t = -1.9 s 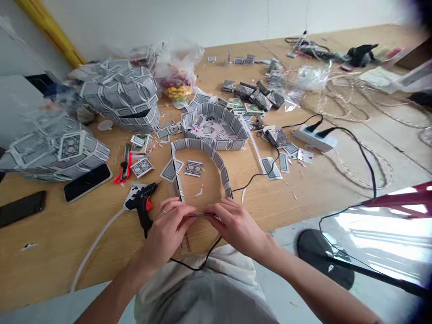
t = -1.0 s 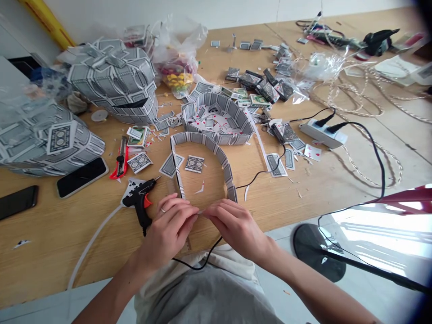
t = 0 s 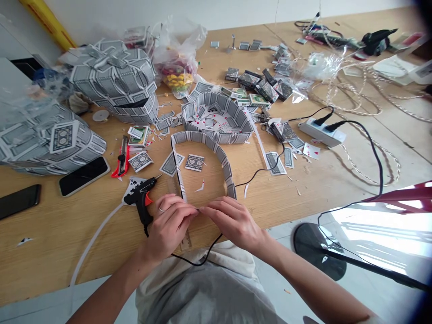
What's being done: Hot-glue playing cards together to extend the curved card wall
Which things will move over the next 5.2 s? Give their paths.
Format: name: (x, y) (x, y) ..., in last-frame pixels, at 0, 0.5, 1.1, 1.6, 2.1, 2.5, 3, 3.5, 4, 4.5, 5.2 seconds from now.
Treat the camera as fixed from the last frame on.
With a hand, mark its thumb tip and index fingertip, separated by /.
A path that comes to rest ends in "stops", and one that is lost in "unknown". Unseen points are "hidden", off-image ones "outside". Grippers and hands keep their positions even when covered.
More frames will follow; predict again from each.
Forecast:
left hand: (192, 210)/(197, 213) (192, 210)/(201, 208) (194, 208)/(199, 207) (195, 209)/(197, 209) (196, 209)/(196, 211) (196, 209)/(198, 214) (194, 214)/(199, 206) (192, 218)/(198, 215) (193, 217)/(198, 215) (194, 217)/(201, 215) (198, 218)/(206, 215)

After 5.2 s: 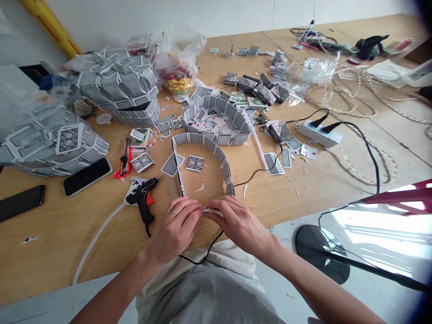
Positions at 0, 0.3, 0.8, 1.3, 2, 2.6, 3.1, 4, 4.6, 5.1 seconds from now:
left hand: (198, 216)/(205, 213) (200, 217)/(208, 212) (200, 217)/(208, 212) (199, 216)/(208, 211) (200, 216)/(205, 217) (198, 216)/(207, 213) (199, 215)/(206, 215) (189, 216)/(198, 216) stops
right hand: (209, 215)/(206, 211) (210, 215)/(205, 204) (210, 217)/(203, 211) (209, 215)/(209, 213) (209, 215)/(209, 213) (211, 215)/(206, 215) (209, 217)/(208, 217) (208, 215)/(201, 220) stops

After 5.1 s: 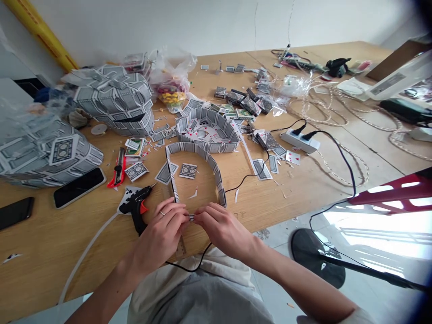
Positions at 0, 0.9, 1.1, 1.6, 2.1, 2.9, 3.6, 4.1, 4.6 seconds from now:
left hand: (184, 219)/(191, 223) (183, 221)/(185, 220) (183, 220)/(188, 220) (188, 223)/(194, 221) (192, 222)/(201, 218) (192, 221)/(203, 218) (193, 218)/(195, 219) (188, 219)/(191, 219) (187, 219)/(185, 222)
right hand: (199, 220)/(197, 227) (199, 221)/(194, 224) (199, 221)/(194, 225) (197, 222)/(202, 219) (202, 219)/(201, 219) (201, 218)/(202, 218) (201, 216)/(202, 219) (200, 216)/(203, 219) (196, 218)/(196, 219)

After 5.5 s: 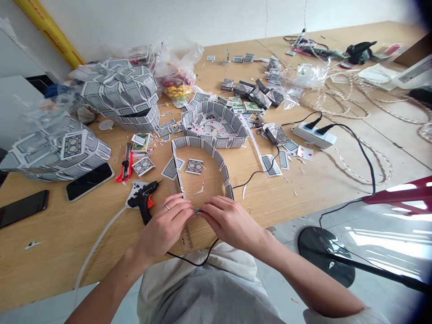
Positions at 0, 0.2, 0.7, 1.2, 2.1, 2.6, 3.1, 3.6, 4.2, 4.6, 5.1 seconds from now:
curved playing-card wall strip: (217, 157) (218, 157) (218, 157) (217, 158) (203, 158) (197, 165) (204, 160) stops
left hand: (188, 214)/(195, 217) (189, 213)/(195, 216) (192, 210)/(198, 211) (193, 209)/(196, 215) (182, 221)/(173, 212) (170, 221)/(157, 209) (168, 217)/(156, 206) (169, 213)/(158, 204) (167, 212)/(159, 202) (166, 211)/(159, 204) (168, 212)/(156, 205)
right hand: (202, 213)/(201, 216) (203, 213)/(201, 217) (201, 212)/(204, 216) (202, 212)/(202, 214) (186, 218)/(187, 222) (150, 218)/(167, 214) (148, 211)/(164, 211) (149, 211)/(166, 209) (147, 212)/(164, 208) (147, 214)/(165, 209) (147, 210)/(166, 206)

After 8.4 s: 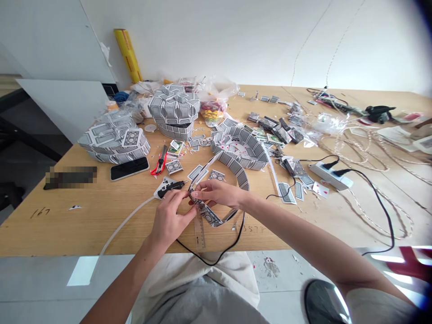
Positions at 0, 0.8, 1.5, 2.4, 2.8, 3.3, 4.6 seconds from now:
right hand: (190, 196)/(196, 199) (190, 198)/(197, 198) (191, 197)/(199, 201) (190, 194)/(199, 199) (190, 193)/(197, 197) (188, 194)/(196, 196) (190, 187)/(198, 191)

